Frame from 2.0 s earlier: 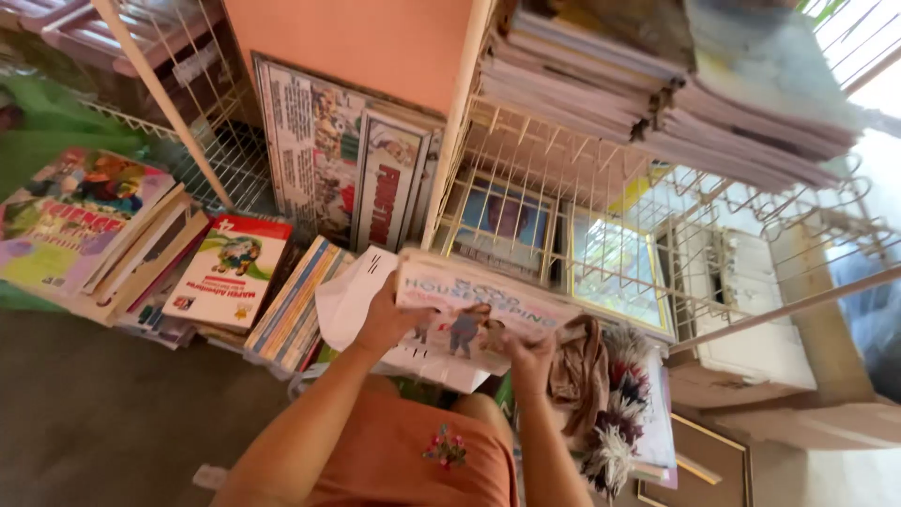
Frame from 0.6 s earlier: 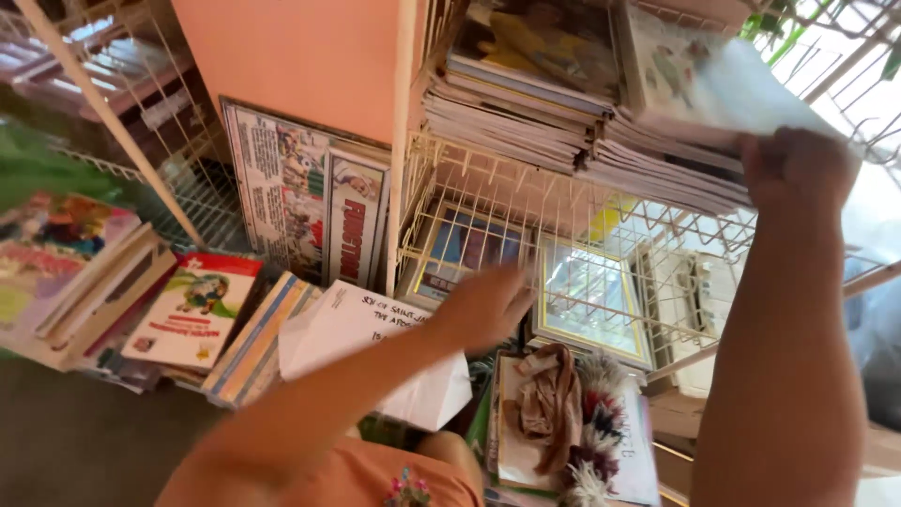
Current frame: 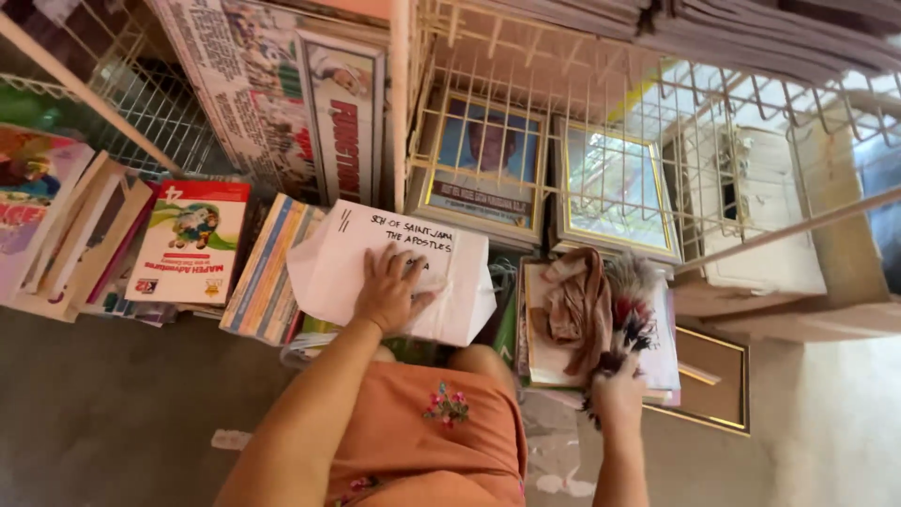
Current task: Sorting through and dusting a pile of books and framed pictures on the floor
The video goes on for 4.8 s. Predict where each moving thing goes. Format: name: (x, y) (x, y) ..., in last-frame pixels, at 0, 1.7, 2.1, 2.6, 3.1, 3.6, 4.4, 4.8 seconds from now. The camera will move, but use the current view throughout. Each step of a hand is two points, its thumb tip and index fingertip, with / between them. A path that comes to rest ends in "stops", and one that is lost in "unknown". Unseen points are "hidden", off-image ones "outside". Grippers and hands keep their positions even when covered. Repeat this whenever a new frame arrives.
fluffy maroon and white duster: (628, 321) (524, 134) (624, 215) (443, 259) (576, 285) (608, 373) stops
brown cloth: (574, 307) (574, 307) (574, 307) (574, 307) (574, 307) (541, 313) (498, 291) (495, 247)
left hand: (433, 291)/(421, 256) (417, 295)/(415, 266) (412, 298)/(408, 267) (397, 280)/(392, 253) (375, 283)/(360, 253) (384, 284)/(369, 255) (389, 281)/(373, 252) (389, 275)/(373, 244)
right hand: (610, 369)/(630, 350) (545, 187)/(542, 187) (641, 259)/(662, 265) (469, 348)/(469, 327) (558, 368)/(573, 347) (535, 332)/(559, 307) (509, 275)/(517, 279) (524, 236)/(524, 242)

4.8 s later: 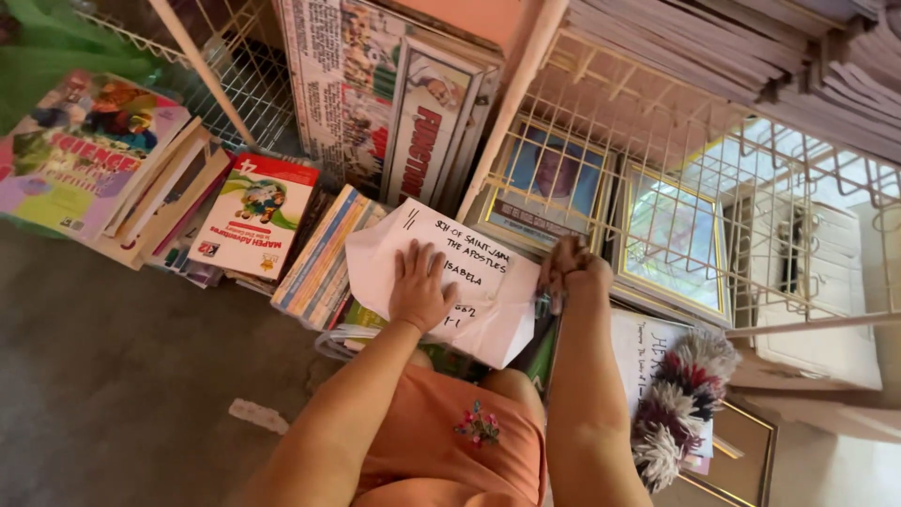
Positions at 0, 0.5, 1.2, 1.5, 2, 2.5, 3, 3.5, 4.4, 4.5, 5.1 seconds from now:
brown cloth: (563, 268) (565, 263) (676, 427) (657, 393) (658, 383) (591, 321) (586, 351) (677, 448) (525, 268) (513, 259) (482, 264)
gold-framed portrait of a man in white: (546, 186) (546, 186) (582, 308) (544, 306) (537, 319) (522, 323) (527, 328) (537, 339) (543, 329) (546, 325) (554, 327)
left hand: (455, 287)/(442, 254) (453, 288)/(440, 255) (433, 243)/(459, 247) (426, 288)/(422, 275) (437, 300)/(422, 287) (437, 318)/(424, 299) (438, 322)/(429, 302) (444, 324)/(447, 310) (445, 317)/(445, 302) stops
right hand: (588, 257)/(590, 264) (609, 241)/(602, 241) (700, 372)/(683, 377) (658, 327)/(668, 351) (663, 329)/(673, 343) (557, 291)/(558, 279) (598, 311)/(594, 311) (700, 401)/(709, 392) (485, 256)/(498, 243) (485, 258)/(492, 248) (476, 281)/(479, 268)

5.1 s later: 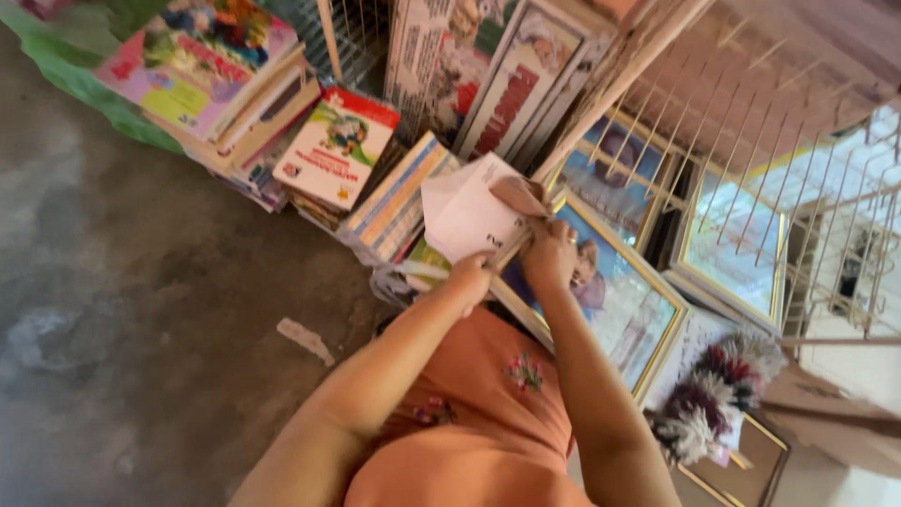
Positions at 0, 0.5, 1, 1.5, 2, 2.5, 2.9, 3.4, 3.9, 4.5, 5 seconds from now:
brown cloth: (542, 218) (521, 237) (490, 275) (552, 338) (633, 367) (578, 226) (859, 226) (874, 300) (864, 259) (808, 339) (860, 335)
gold-framed portrait of a man in white: (594, 296) (595, 301) (583, 296) (578, 290) (578, 307) (599, 303) (712, 294) (730, 320) (757, 328) (746, 321) (749, 329)
left hand: (494, 267)/(493, 258) (492, 266)/(499, 256) (489, 266)/(496, 257) (481, 267)/(486, 259) (510, 284)/(492, 255) (513, 309)/(517, 266) (628, 305)/(666, 262) (673, 298)/(685, 270) (684, 302)/(721, 258) (676, 297)/(702, 233) (675, 305)/(711, 244)
right hand: (527, 241)/(531, 229) (517, 260)/(521, 243) (498, 287)/(497, 283) (565, 364)/(555, 360) (620, 363)/(621, 349) (575, 233)/(598, 210) outside/(881, 238) (870, 311)/(864, 305) (876, 283)/outside (837, 335)/(846, 328) (806, 308)/(819, 299)

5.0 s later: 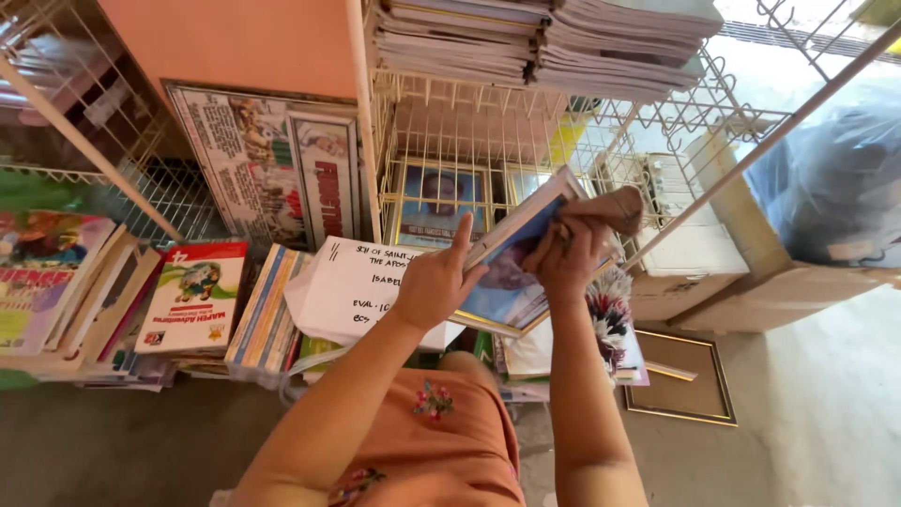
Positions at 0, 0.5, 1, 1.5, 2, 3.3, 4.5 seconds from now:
brown cloth: (594, 223) (591, 293) (548, 301) (538, 263) (561, 223) (575, 234) (499, 296)
gold-framed portrait of a man in white: (532, 256) (536, 250) (520, 240) (526, 237) (521, 248) (529, 244) (520, 237)
left hand: (483, 266)/(468, 211) (480, 263)/(468, 208) (466, 239)/(461, 198) (474, 238)/(469, 226) (498, 286)/(503, 305) (487, 283)/(487, 258) (483, 263)/(480, 244)
right hand: (556, 223)/(560, 212) (604, 272)/(612, 263) (551, 290)/(547, 289) (539, 258)/(539, 248) (575, 190)/(583, 163) (553, 233)/(561, 216) (485, 293)/(495, 265)

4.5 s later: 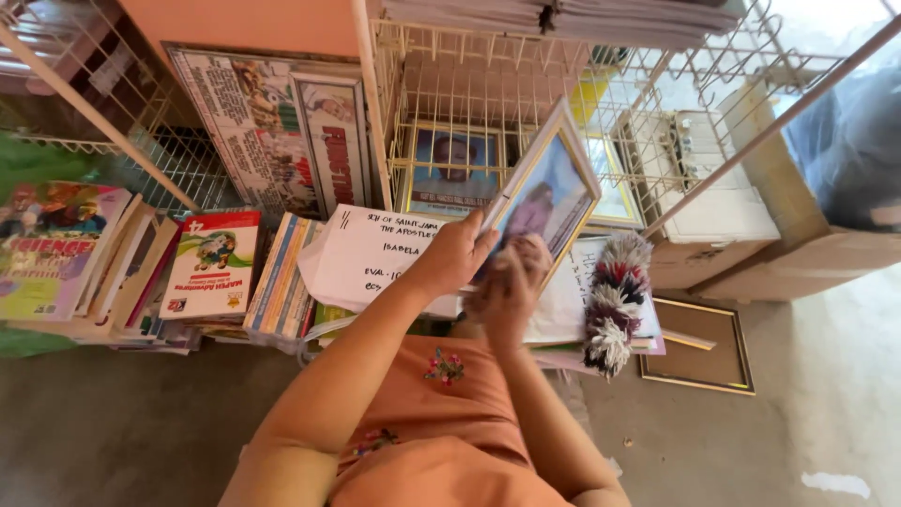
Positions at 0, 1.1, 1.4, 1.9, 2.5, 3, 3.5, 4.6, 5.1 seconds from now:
brown cloth: (514, 270) (577, 235) (562, 178) (566, 234) (597, 211) (555, 292) (479, 301) (603, 121) (600, 187)
gold-framed portrait of a man in white: (538, 208) (531, 209) (535, 203) (527, 202) (523, 208) (523, 204) (526, 208) (533, 214) (524, 224)
left hand: (498, 236)/(496, 216) (482, 260)/(493, 206) (479, 259)/(489, 207) (480, 254)/(491, 201) (471, 259)/(486, 207) (474, 256)/(478, 206) (487, 238)/(486, 205) (485, 272)/(497, 213) (470, 282)/(487, 221)
right hand: (499, 266)/(510, 238) (562, 222)/(574, 214) (530, 199)/(551, 172) (564, 218)/(573, 207) (580, 204)/(601, 183) (536, 301)/(542, 279) (465, 312)/(461, 303) (561, 147)/(587, 116) (578, 206)/(594, 180)

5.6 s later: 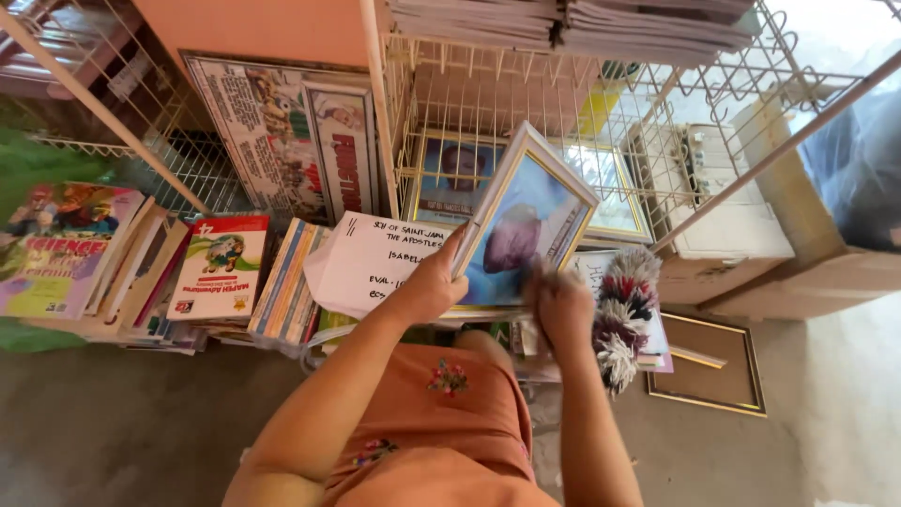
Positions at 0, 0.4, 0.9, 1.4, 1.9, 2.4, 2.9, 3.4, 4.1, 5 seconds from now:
brown cloth: (546, 289) (547, 226) (551, 191) (517, 251) (539, 300) (556, 322) (528, 331) stops
gold-framed portrait of a man in white: (518, 228) (518, 244) (517, 241) (511, 238) (501, 248) (477, 229) (497, 184) (481, 141) (483, 143) (469, 143)
left hand: (463, 286)/(473, 226) (460, 299)/(470, 241) (453, 300)/(462, 241) (452, 287)/(458, 238) (443, 300)/(443, 249) (425, 284)/(404, 255) (478, 291)/(461, 261) (439, 315)/(437, 298) (433, 320)/(436, 306) (441, 327)/(437, 291)
right hand: (533, 282)/(545, 296) (547, 235)/(552, 219) (508, 231)/(511, 203) (493, 273)/(481, 269) (523, 307)/(529, 294) (572, 299)/(591, 290) (541, 242)/(567, 207) (536, 149)/(547, 134) (532, 149)/(548, 147) (527, 232)/(544, 228)

